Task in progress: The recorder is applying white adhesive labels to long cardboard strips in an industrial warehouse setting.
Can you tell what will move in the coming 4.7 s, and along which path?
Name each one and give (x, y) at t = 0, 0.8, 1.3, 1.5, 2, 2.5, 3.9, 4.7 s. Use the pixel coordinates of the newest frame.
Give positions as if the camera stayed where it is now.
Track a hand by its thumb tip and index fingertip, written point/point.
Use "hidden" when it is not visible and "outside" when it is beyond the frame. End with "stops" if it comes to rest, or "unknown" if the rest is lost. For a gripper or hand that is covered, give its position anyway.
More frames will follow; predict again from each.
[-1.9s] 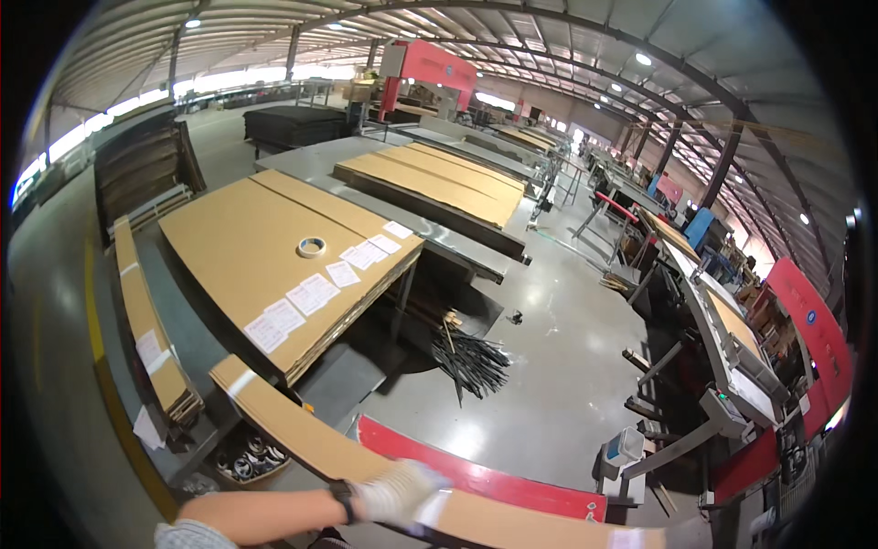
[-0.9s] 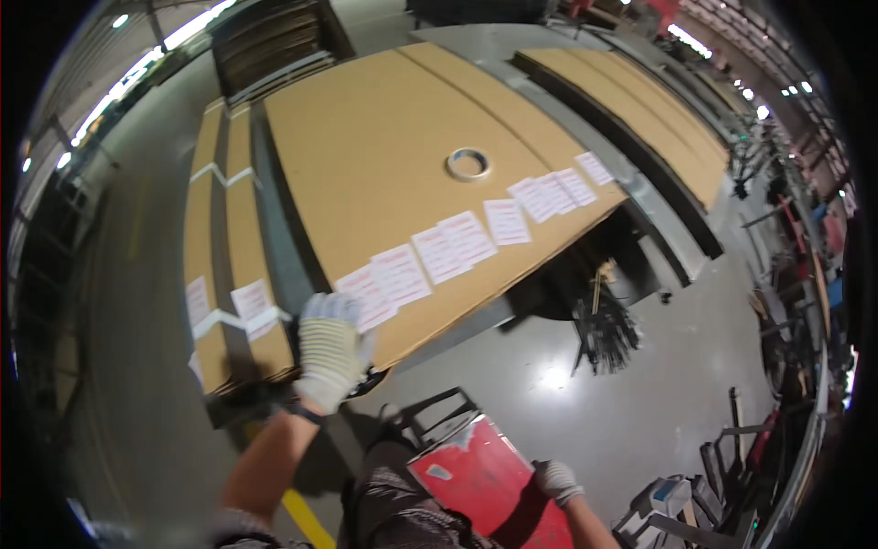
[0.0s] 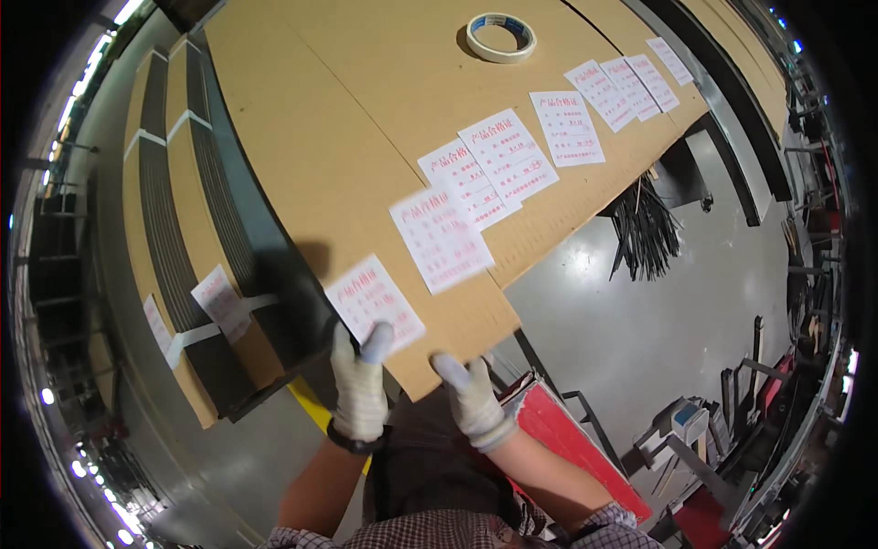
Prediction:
long bundle of cardboard strips: (336, 206) (354, 292) (346, 336) (346, 336) (387, 304) (373, 289) (445, 299) (411, 324)
nearly empty tape roll: (536, 354) (536, 375) (529, 395) (541, 354) (421, 440) (521, 373) (534, 361) (526, 371)
white label with red print: (375, 305) (439, 405) (417, 424) (417, 424) (449, 404) (450, 398) (545, 530) (545, 530)
white label with red print: (440, 237) (381, 195) stops
left hand: (383, 324)/(367, 297) (455, 414)/(446, 381) (414, 460)/(401, 471) (468, 392)/(465, 372) (428, 430)/(437, 423) (490, 437)/(475, 382) (483, 354)/(499, 341) (478, 432)/(451, 378)
right hand: (433, 359)/(437, 326) (480, 435)/(509, 391) (507, 445)/(506, 427) (524, 368)/(524, 354) (471, 428)/(512, 374) (501, 399)/(501, 394) (509, 372)/(516, 360) (487, 417)/(481, 407)

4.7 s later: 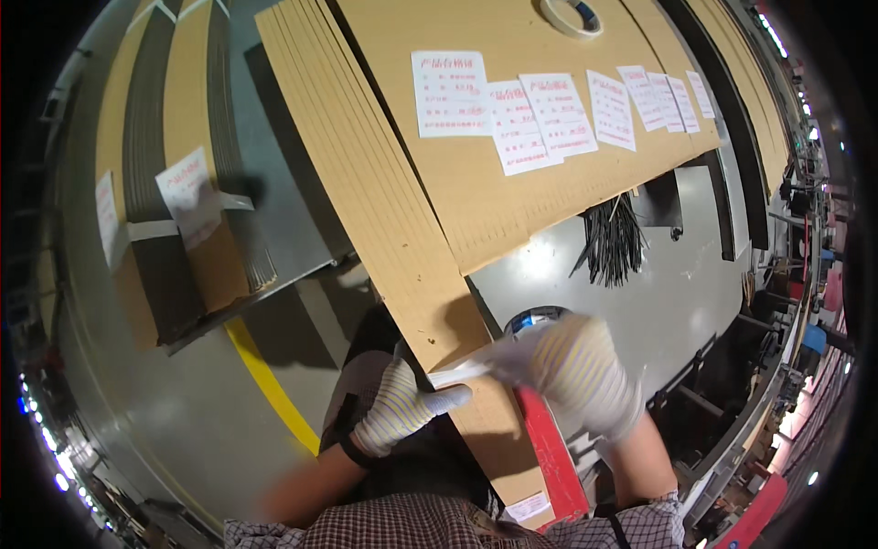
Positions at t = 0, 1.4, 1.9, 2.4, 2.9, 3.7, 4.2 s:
long bundle of cardboard strips: (409, 261) (530, 421) stops
nearly empty tape roll: (539, 331) (281, 416) hidden hidden hidden hidden hidden
white tape roll with blue core: (571, 16) (576, 3) outside (159, 79) (337, 490) (505, 434) (558, 328)
left hand: (471, 392)/(443, 329) (294, 417)/(292, 412) (193, 248)/(196, 240) (93, 252)/(88, 238) (358, 497)/(358, 441) (462, 466)/(452, 458) (460, 362)/(456, 349)
right hand: (488, 375)/(483, 364) (582, 29)/(580, 10) (632, 19)/(647, 30) (341, 10)/outside (427, 456)/(430, 449) (486, 468)/(498, 451) (542, 334)/(547, 324)

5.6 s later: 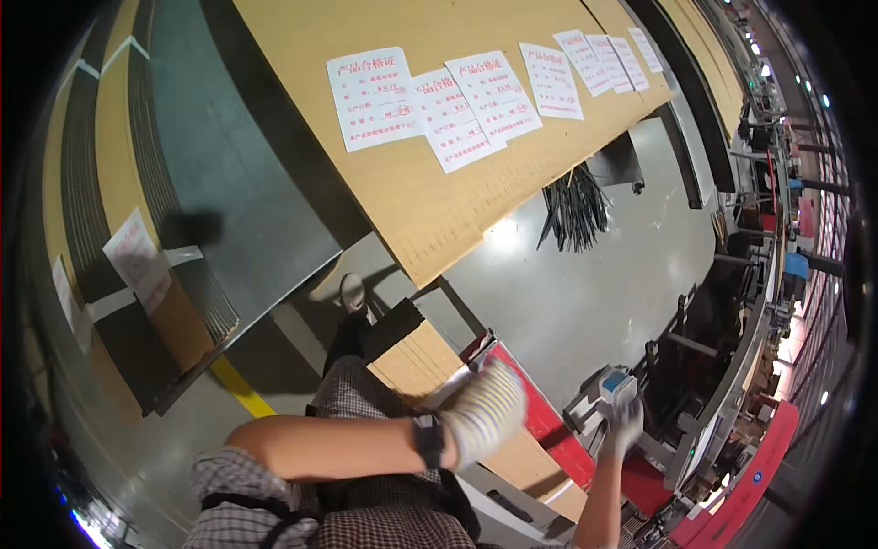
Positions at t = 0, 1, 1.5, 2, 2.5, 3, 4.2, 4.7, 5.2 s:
long bundle of cardboard strips: (487, 436) (425, 517) (549, 546) (262, 288) (178, 133) stops
long bundle of cardboard strips: hidden hidden hidden hidden (288, 28) (332, 60) (401, 187) (401, 187) (391, 182)
white tape roll with blue core: (624, 405) hidden hidden hidden (538, 374) (537, 275) (508, 419) (534, 281) (467, 366)
white label with red print: hidden hidden outside (387, 399) (168, 174) stops
white label with red print: (375, 99) (375, 99) (375, 99) (375, 99) (365, 97) (374, 143) (477, 308) (477, 308) (473, 302)
left hand: (500, 426)/(494, 403) (415, 510)/(415, 476) (531, 548)/(577, 528) (340, 229)/(342, 211) (386, 204)/(374, 137) (421, 259)/(410, 176) (483, 458)/(467, 451) (475, 301)/(475, 268) (464, 363)/(453, 340)
right hand: (618, 403)/(625, 394) (429, 509)/(447, 482) outside (464, 458)/(433, 444) (530, 364)/(530, 372) (517, 299)/(508, 290) (544, 461)/(494, 453) (512, 290)/(512, 277) (468, 406)/(482, 349)

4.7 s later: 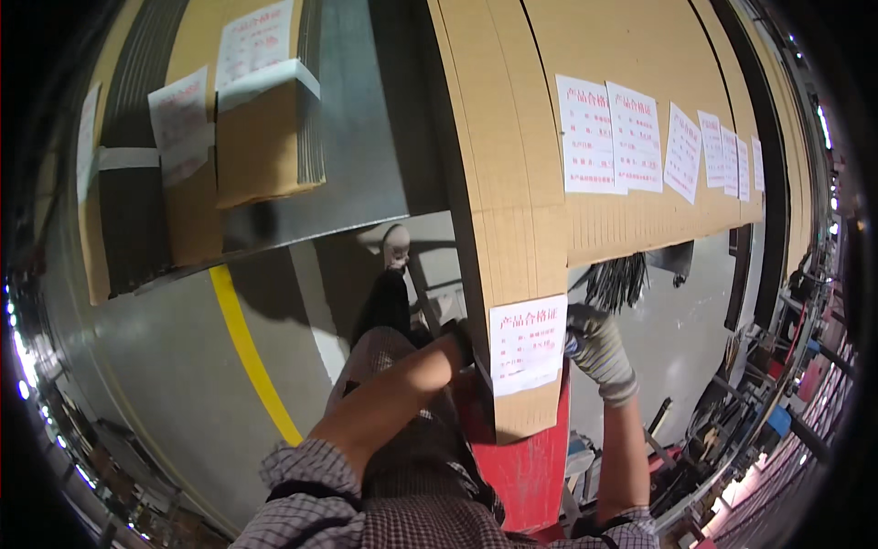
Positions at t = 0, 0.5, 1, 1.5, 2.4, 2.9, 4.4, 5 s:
long bundle of cardboard strips: (510, 192) (506, 172) (513, 180) (507, 265) (500, 234) (468, 242) (526, 416) (533, 429)
white tape roll with blue core: (578, 334) (488, 393) (566, 305) (603, 311) (402, 356) (600, 341) (577, 338) (520, 395)
white label with red print: (528, 344) (529, 334) (547, 343) (558, 536) (551, 518) (560, 514) hidden hidden
left hand: (508, 324)/(522, 292) (482, 386)/(479, 358) (503, 301)/(496, 274) (498, 359)/(479, 317) (416, 342)/(431, 324) (497, 377)/(496, 330) (487, 337)/(497, 311) (490, 405)/(492, 361)
right hand: (554, 332)/(559, 319) (474, 436)/(520, 388) (553, 296)/(547, 291) (558, 350)/(568, 339) (478, 391)/(559, 326) (543, 377)/(542, 362) (552, 351)/(554, 331) (485, 439)/(535, 394)

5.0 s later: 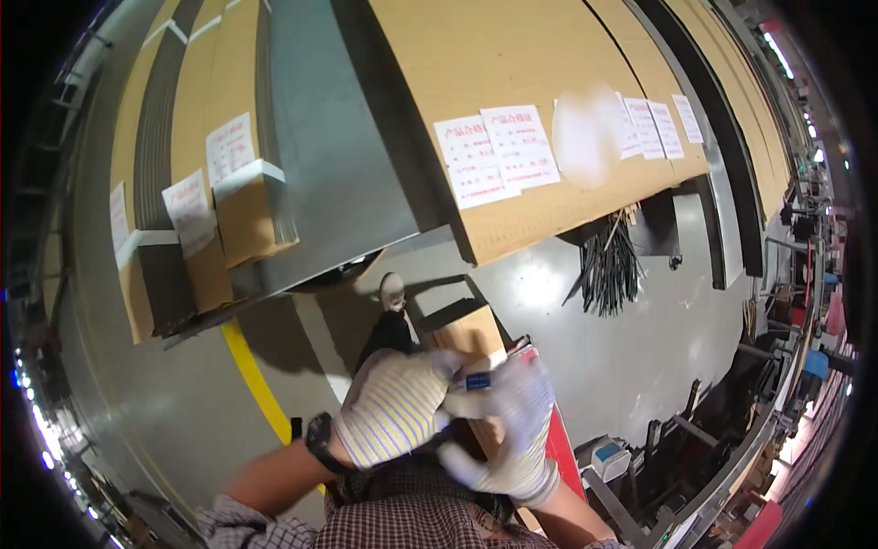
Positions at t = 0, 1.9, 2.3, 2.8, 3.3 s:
long bundle of cardboard strips: (487, 412) outside (476, 471) (245, 40) (328, 2)
white tape roll with blue core: (475, 386) hidden hidden (550, 363) (573, 391)
white label with red print: hidden hidden hidden (253, 98) (296, 88)
white label with red print: (520, 147) (520, 147) (520, 147) (520, 147) (545, 124)
left hand: (457, 401)/(454, 363) (450, 537)/(490, 498) (483, 504)/(527, 496) (340, 155)/(312, 150) (542, 209)/(548, 150)
right hand: (442, 424)/(472, 376) outside/(553, 517) outside (532, 376)/(531, 363) (568, 376)/(566, 386)

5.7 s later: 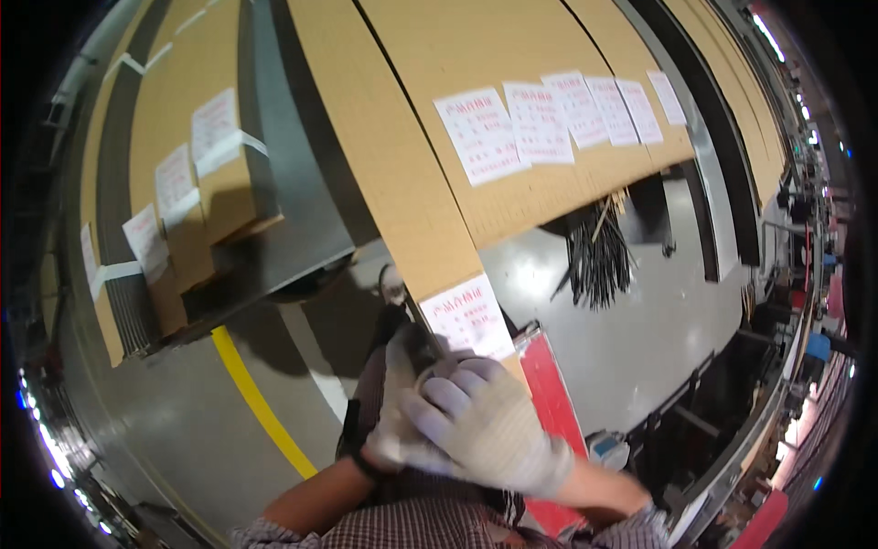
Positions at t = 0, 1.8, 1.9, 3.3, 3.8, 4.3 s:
long bundle of cardboard strips: (405, 192) (413, 239) (420, 244) (468, 352) (468, 352) (464, 375)
white tape roll with blue core: (446, 377) (369, 375) (367, 394) (491, 405) (529, 305) (436, 381)
white label with red print: (466, 320) (532, 492) (536, 492) hidden hidden hidden
left hand: (427, 355)/(453, 349) (403, 366)/(413, 338) (387, 370)/(402, 353) (451, 441)/(432, 421) (466, 348)/(467, 322) (414, 376)/(413, 358)
right hand: (429, 431)/(418, 402) (450, 381)/(500, 308) (448, 380)/(501, 310) (473, 450)/(441, 424) (510, 321)/(501, 304) (435, 377)/(487, 307)

